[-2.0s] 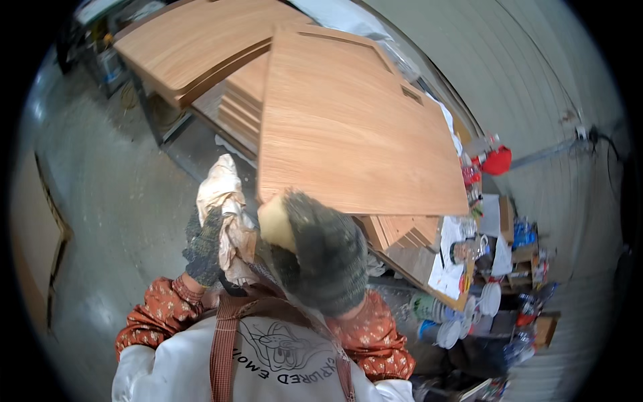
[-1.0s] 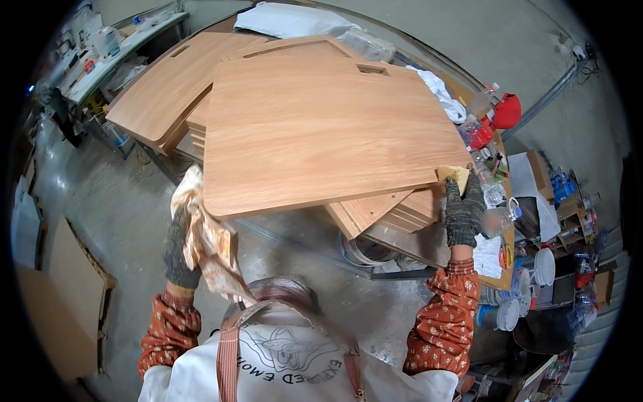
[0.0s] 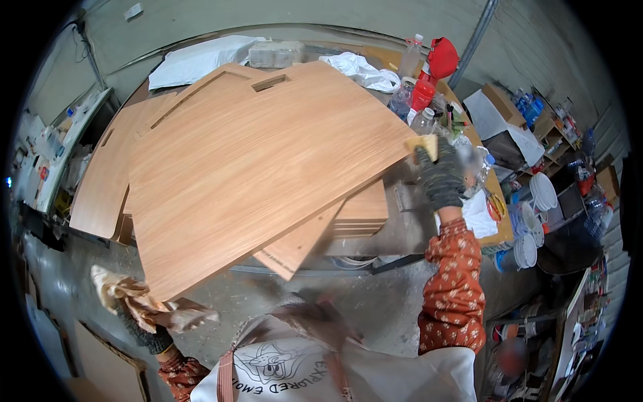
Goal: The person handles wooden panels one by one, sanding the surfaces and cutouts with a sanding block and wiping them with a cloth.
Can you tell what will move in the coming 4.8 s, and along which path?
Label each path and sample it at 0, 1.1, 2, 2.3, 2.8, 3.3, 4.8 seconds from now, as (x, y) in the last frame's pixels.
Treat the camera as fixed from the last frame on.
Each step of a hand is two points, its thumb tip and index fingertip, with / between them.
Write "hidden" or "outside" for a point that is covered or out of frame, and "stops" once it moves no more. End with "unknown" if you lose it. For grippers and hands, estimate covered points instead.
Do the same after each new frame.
wooden panel with rectangular cutout: (261, 161) (258, 156) (223, 174) (184, 180) (139, 209) (193, 195) (193, 153)
stained cream wiping cloth: (149, 301) (130, 235) (122, 255) (124, 268) (65, 235) (110, 203) (120, 265)
yellow sponge: (423, 147) (439, 165) stops
left hand: (137, 311)/(121, 298) (137, 253)/(105, 249) (137, 266)/(131, 258) (152, 273)/(137, 253) (140, 235)/(96, 221) (186, 241)/(186, 221) (216, 224)/(218, 203)
right hand: (417, 149)/(435, 133) (343, 249)/(335, 222) (362, 237)/(354, 219) (243, 200)/(219, 180) (118, 210)/(97, 208) (143, 203)/(125, 179) (152, 269)/(140, 255)

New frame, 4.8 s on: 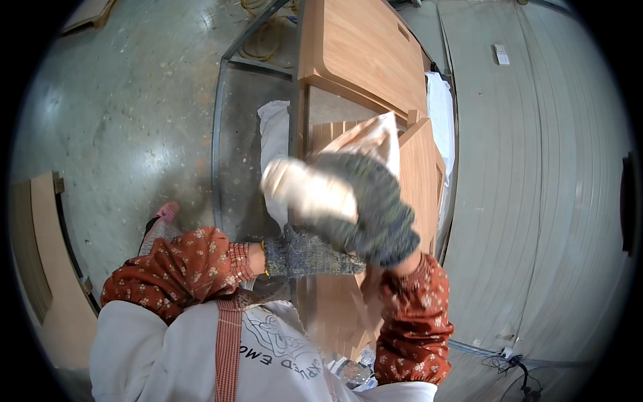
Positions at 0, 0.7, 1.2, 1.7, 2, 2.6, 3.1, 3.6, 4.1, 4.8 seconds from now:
wooden panel with rectangular cutout: (402, 216) (372, 220) (391, 262) (383, 249) (384, 248) (386, 252) (347, 281) (480, 292) (460, 220) (379, 271)
stained cream wiping cloth: (337, 176) (377, 300) (376, 287) (390, 347) (389, 344) (381, 363) stops
left hand: (340, 258)/(357, 251) (290, 232)/(306, 240) (308, 230)/(320, 213) (292, 197)/(303, 180) (298, 171)/(305, 160) (320, 234)/(324, 221) (212, 273)/(219, 236) (542, 272)/(538, 249) (466, 128)/(476, 97) (465, 148)/(480, 138)
right hand: (312, 218)/(318, 169) (333, 316)/(349, 300) (317, 281)/(344, 257) (372, 331)/(384, 326) (368, 322)/(385, 315) (364, 326)/(388, 327) (338, 366)/(349, 363) (474, 357)/(480, 351) (457, 293)/(454, 294) (398, 344)/(398, 341)

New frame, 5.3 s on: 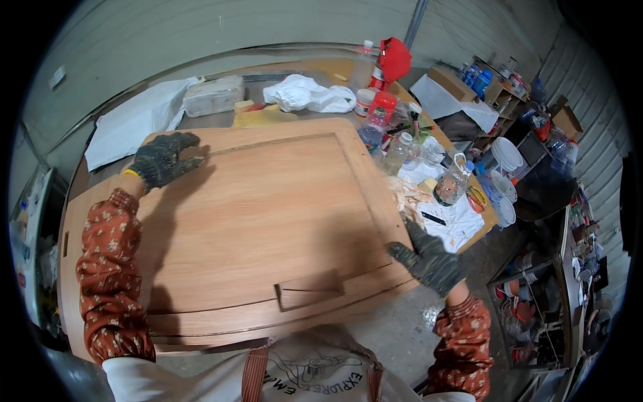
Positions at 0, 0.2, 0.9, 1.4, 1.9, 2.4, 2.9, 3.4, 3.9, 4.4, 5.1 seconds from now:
wooden panel with rectangular cutout: (266, 221) (283, 218) (250, 225) (259, 237) (241, 232) stops
grey sanding block: (407, 225) (407, 225) (407, 225) (419, 212) (430, 199) (280, 248) (283, 251) (321, 242) (272, 243) (263, 210) (270, 262)
left hand: (200, 163)/(194, 142) (255, 176)/(250, 153) (162, 262)/(149, 246) (157, 279)/(149, 275) (165, 263)/(151, 255) (169, 256)/(154, 250) (170, 260)/(157, 255) (172, 255)/(158, 253) (174, 257)/(159, 253) (172, 256)/(159, 252) (169, 261)/(153, 255)
right hand: (390, 247)/(404, 218) (409, 258)/(412, 232) (397, 211)/(396, 190) (399, 226)/(392, 195) (435, 225)/(431, 186) (322, 258)/(292, 253) (319, 263)/(280, 260) (357, 247)/(312, 255) (304, 244)/(264, 259) (295, 220)/(260, 233) (301, 266)/(268, 280)

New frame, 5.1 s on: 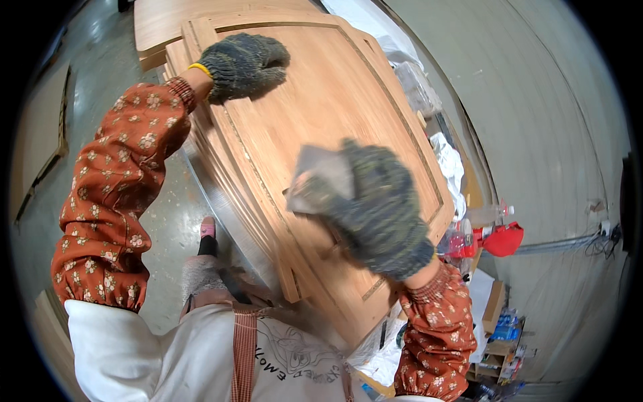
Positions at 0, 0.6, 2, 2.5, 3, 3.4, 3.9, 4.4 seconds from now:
grey sanding block: (320, 180) (349, 215) (392, 301) (389, 297) (375, 295) (359, 291) (362, 324) (399, 338)
left hand: (284, 73)/(280, 58) (286, 76)/(285, 58) (272, 216)/(325, 190) (268, 217)/(329, 199) (275, 221)/(331, 199) (275, 223)/(326, 201) (269, 227)/(317, 200) (264, 229)/(316, 204)
right hand: (333, 213)/(313, 179) (355, 253)/(345, 227) (375, 331)/(394, 295) (369, 325)/(394, 293) (353, 309)/(378, 296) (322, 313)/(368, 283) (323, 340)/(365, 315) (367, 349)/(398, 327)

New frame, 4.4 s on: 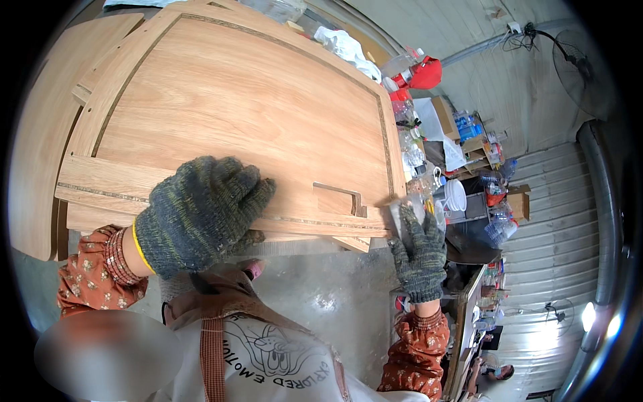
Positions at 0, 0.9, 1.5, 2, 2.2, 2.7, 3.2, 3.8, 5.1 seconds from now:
grey sanding block: (407, 215) (328, 177) (375, 234) (402, 232) (411, 246) (401, 232) (390, 227) (389, 209) (383, 161)
left hand: (246, 238)/(263, 182) (239, 231)/(252, 179) (242, 229)/(251, 178) (236, 222)/(245, 178) (246, 223)/(257, 173) (347, 231)/(376, 197) (371, 240)/(392, 218) (369, 239)/(384, 232) (385, 174)/(396, 149)
right hand: (391, 240)/(400, 208) (357, 190)/(332, 152) (368, 257)/(396, 222) (376, 248)/(409, 229) (393, 244)/(408, 233) (382, 246)/(404, 229) (376, 237)/(395, 219) (377, 221)/(393, 201) (385, 198)/(389, 186)

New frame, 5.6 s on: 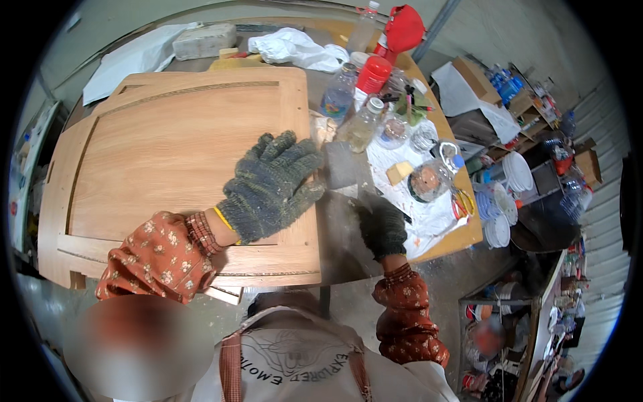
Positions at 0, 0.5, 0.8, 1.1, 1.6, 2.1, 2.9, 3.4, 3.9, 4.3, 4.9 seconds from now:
thin black scraper blade: (404, 216) (391, 205) (396, 208) (373, 174) (311, 92) hidden hidden hidden hidden hidden hidden
left hand: (313, 189)/(315, 158) (298, 178)/(306, 148) (281, 154)/(278, 130) (275, 151)/(268, 127) (268, 204)/(264, 168) (266, 202)/(264, 169) (258, 201)/(257, 169) (265, 200)/(266, 177) (268, 190)/(269, 163) (258, 193)/(267, 177) (248, 214)/(269, 207)
right hand: (364, 208)/(368, 199) (391, 207)/(396, 202) (397, 213)/(396, 210) (357, 188)/(350, 178) (314, 104)/(307, 86) (313, 238)/(285, 221) (310, 110)/(300, 85) (318, 219)/(287, 199) (322, 187)/(296, 175) (326, 211)/(298, 194) (339, 251)/(323, 229)

